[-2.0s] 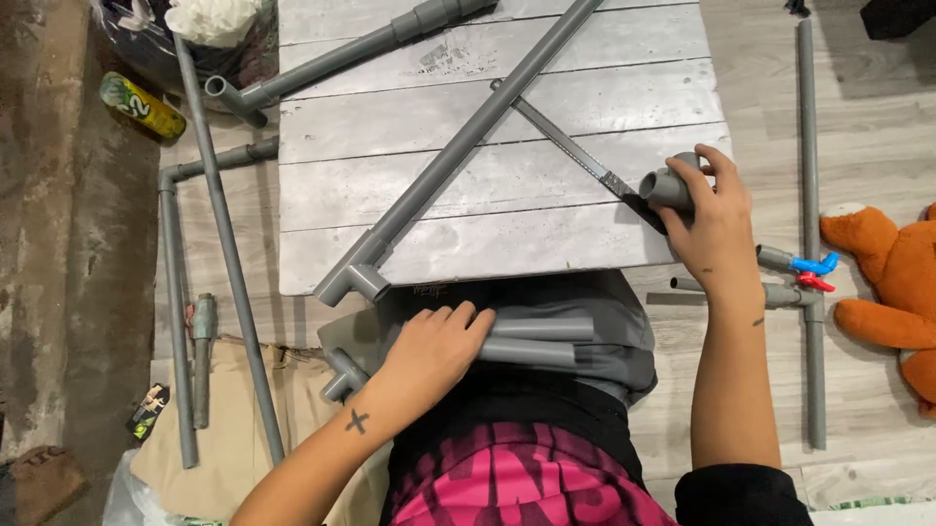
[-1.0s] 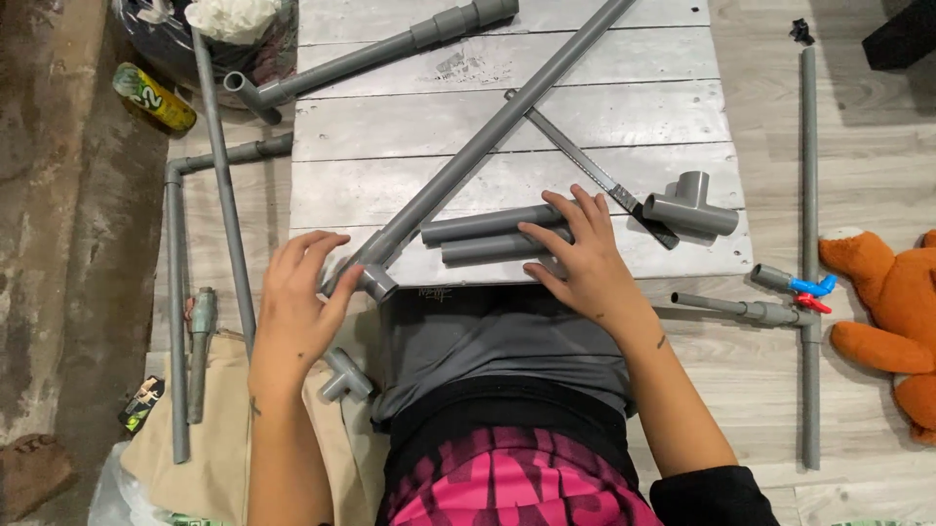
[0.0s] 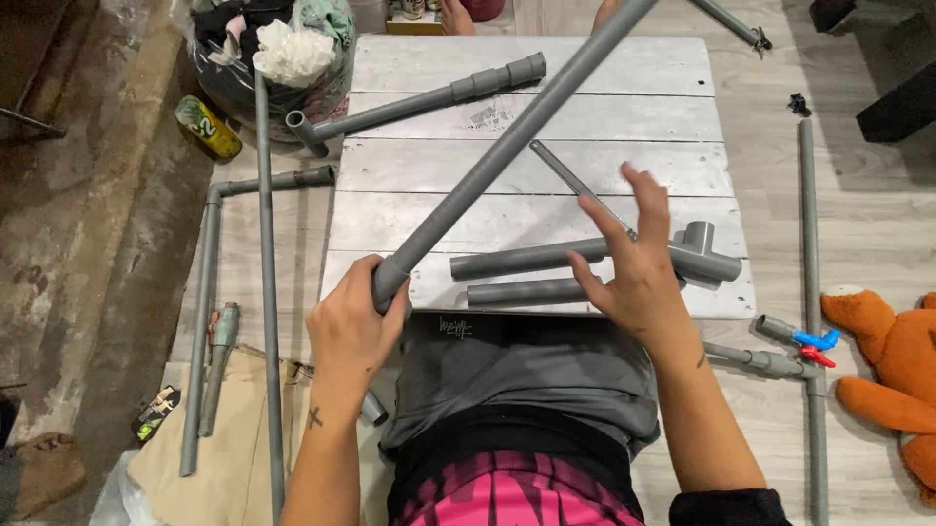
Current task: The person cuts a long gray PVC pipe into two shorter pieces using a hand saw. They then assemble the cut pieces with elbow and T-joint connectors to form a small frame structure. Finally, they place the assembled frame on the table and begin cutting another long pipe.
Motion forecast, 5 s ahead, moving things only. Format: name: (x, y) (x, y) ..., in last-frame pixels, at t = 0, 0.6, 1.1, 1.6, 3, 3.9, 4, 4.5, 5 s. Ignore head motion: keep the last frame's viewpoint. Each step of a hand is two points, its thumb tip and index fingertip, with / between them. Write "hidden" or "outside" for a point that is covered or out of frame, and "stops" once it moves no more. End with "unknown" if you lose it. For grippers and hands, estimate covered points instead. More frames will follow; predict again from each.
long gray PVC pipe: (532, 120) (703, 275) (739, 243) (766, 219) (549, 192) (549, 192) (549, 192) (550, 187) (563, 180)
gray PVC T-joint: (383, 286) (467, 325) (285, 370) (308, 345) stops
left hand: (405, 285)/(382, 265) (458, 344)/(450, 313) (299, 372)/(284, 372) (374, 370)/(368, 370) (343, 263)/(339, 265) (47, 459)/(49, 443) (70, 455)/(28, 418) (435, 295)/(420, 249) (444, 260)/(434, 227)
right hand: (570, 244)/(581, 196) (733, 210)/(774, 266) (828, 311)/(824, 304) (756, 250)/(775, 201) (576, 290)/(573, 284) (582, 309)/(583, 298) (568, 319)/(571, 293) (525, 300)/(540, 279) (528, 300)/(530, 261)

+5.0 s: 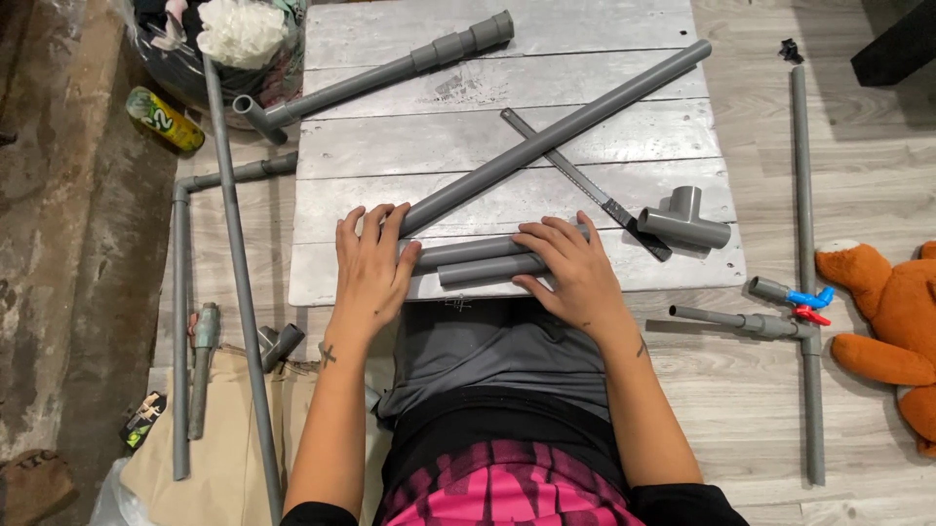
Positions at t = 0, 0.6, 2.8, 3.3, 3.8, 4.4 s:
long gray PVC pipe: (541, 143) (610, 175) (594, 171) stops
medium gray PVC pipe piece: (494, 250) (486, 237) (471, 218) stops
short gray PVC pipe piece: (505, 269) (492, 255) (481, 239) stops
left hand: (418, 242)/(407, 207) (415, 212)/(436, 188) (664, 358)/(716, 321) (622, 298)/(635, 233) (391, 209)/(387, 182) (401, 235)/(397, 197)
right hand: (513, 277)/(512, 236) (501, 264)/(493, 221) (721, 278)/(652, 212) (692, 279)/(627, 209) (569, 266)/(569, 230) (537, 244)/(540, 212)

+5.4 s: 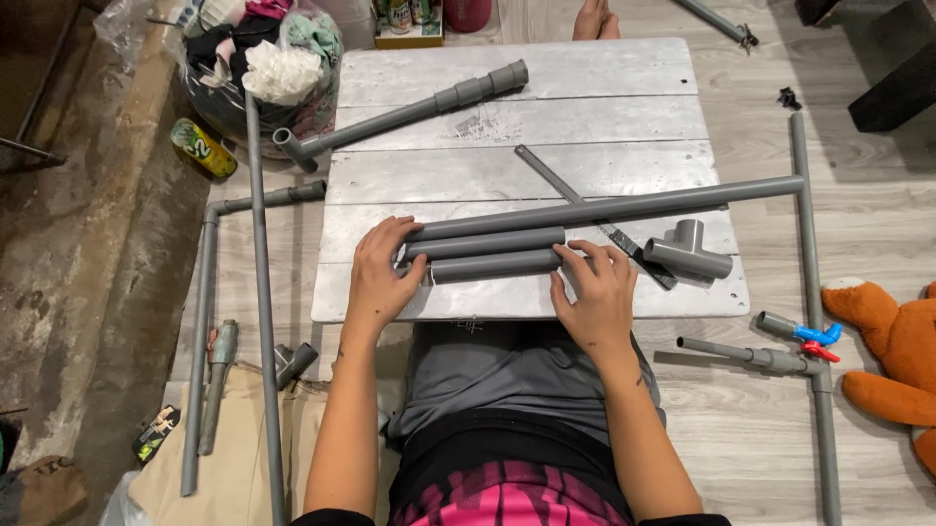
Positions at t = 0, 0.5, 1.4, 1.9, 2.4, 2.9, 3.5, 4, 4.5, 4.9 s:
long gray PVC pipe: (604, 209) (604, 209) (604, 209) (604, 209) (604, 209) (604, 209) (604, 209) (604, 209) (630, 211) (620, 221)
medium gray PVC pipe piece: (484, 244) (484, 242) (484, 243) (484, 242) (484, 242) (471, 237) (475, 237) (424, 174) (419, 165) (419, 165)
left hand: (425, 260)/(423, 227) (425, 259)/(423, 226) (424, 258)/(423, 226) (425, 258)/(424, 226) (430, 260)/(434, 237) (426, 252)/(419, 236) (435, 251)/(426, 221) (393, 195)/(387, 178) (474, 212)/(468, 178) (496, 263)/(482, 218)
right hand: (554, 274)/(554, 249) (555, 272)/(554, 248) (554, 272)/(553, 246) (554, 272)/(553, 247) (547, 278)/(552, 255) (548, 275)/(550, 252) (549, 276)/(546, 254) (547, 276)/(545, 253) (558, 278)/(556, 251) (538, 277)/(533, 253)

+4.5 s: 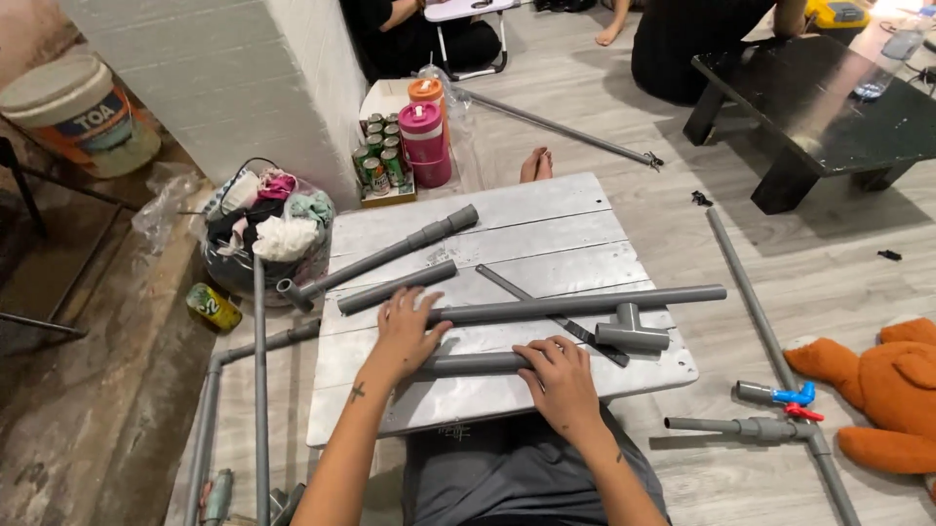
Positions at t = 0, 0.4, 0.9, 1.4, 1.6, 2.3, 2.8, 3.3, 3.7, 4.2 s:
long gray PVC pipe: (572, 305) (562, 314) (555, 319) (529, 317) (500, 321) (461, 373) (478, 360) (483, 358) (498, 362) (547, 331)
short gray PVC pipe piece: (474, 364) (476, 368) (466, 353) (437, 343) (396, 352) (330, 397) (376, 391) (384, 395) (402, 394) (443, 367)
large gray PVC T-joint: (630, 333) (630, 333) (625, 336) (621, 333) (620, 322) (625, 269) (449, 247) stops
hacksaw blade with black taped handle: (551, 314) (551, 314) (551, 314) (551, 314) (551, 314) (551, 314) (551, 314) (544, 301) (569, 280) (615, 276)
left hand: (444, 321)/(437, 294) (464, 363)/(450, 326) (449, 365)/(450, 329) (419, 374)/(411, 340) (387, 383)/(370, 359) (334, 423)/(313, 410) (365, 417)/(354, 389) (369, 418)/(362, 388) (382, 422)/(377, 382) (434, 389)/(415, 347)
right hand: (522, 371)/(516, 346) (506, 372)/(498, 351) (596, 349)/(605, 321) (592, 351)/(604, 321) (592, 340)/(606, 314) (634, 286)/(623, 259) (538, 276)/(518, 255) (564, 307)/(561, 293) (588, 286)/(584, 279) (640, 287)/(635, 276)

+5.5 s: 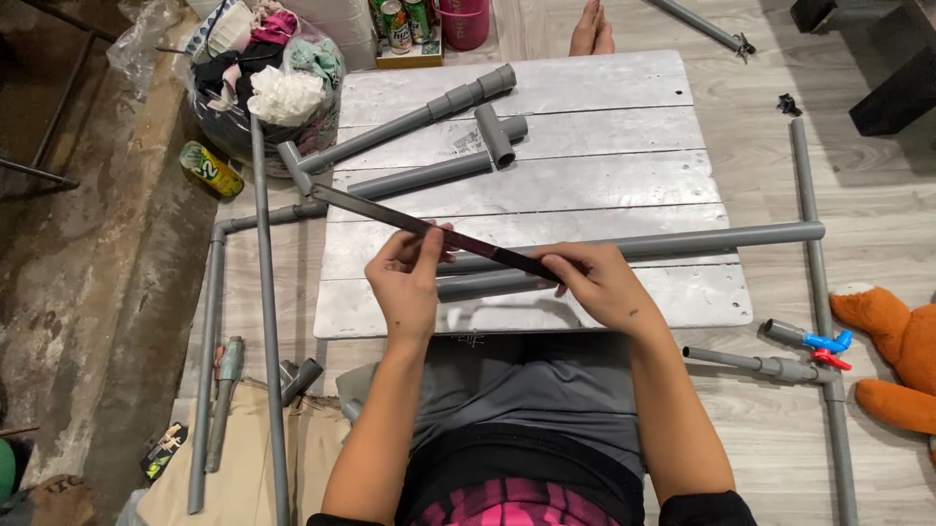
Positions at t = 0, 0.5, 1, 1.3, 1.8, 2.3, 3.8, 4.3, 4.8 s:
hacksaw blade with black taped handle: (446, 237) (413, 223) (433, 248) (438, 259) (531, 214) (610, 176) (609, 166) stops
left hand: (439, 231)/(440, 227) (495, 250)/(498, 249) (417, 238)/(426, 230) (360, 231)/(366, 222) (211, 256)/(231, 253) (139, 329)/(174, 331) (451, 300)/(425, 256) (449, 300)/(427, 256) (402, 282)/(409, 273)
right hand: (547, 257)/(530, 257) (515, 275)/(497, 272) (533, 289)/(513, 285) (548, 297)/(526, 292) (620, 283)/(604, 281) (681, 241)/(674, 227) (500, 294)/(500, 273) stops

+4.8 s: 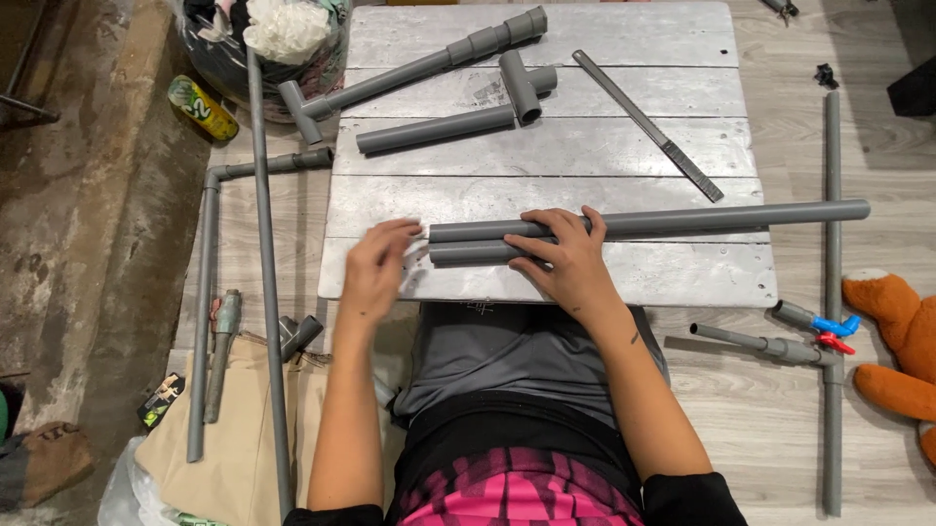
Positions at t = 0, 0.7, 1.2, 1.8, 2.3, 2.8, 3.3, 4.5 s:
hacksaw blade with black taped handle: (646, 126) (646, 126) (646, 126) (647, 129) (653, 113) (599, 226) (571, 236) (570, 242)
left hand: (408, 243)/(415, 234) (521, 253)/(523, 204) (522, 251)/(515, 213) stops
right hand: (507, 263)/(507, 242) (518, 264)/(515, 247) (595, 214)/(597, 200) (682, 178)/(683, 152) (706, 169)/(697, 153) (604, 325)/(609, 291) (580, 338)/(585, 300) (584, 346)/(579, 336)

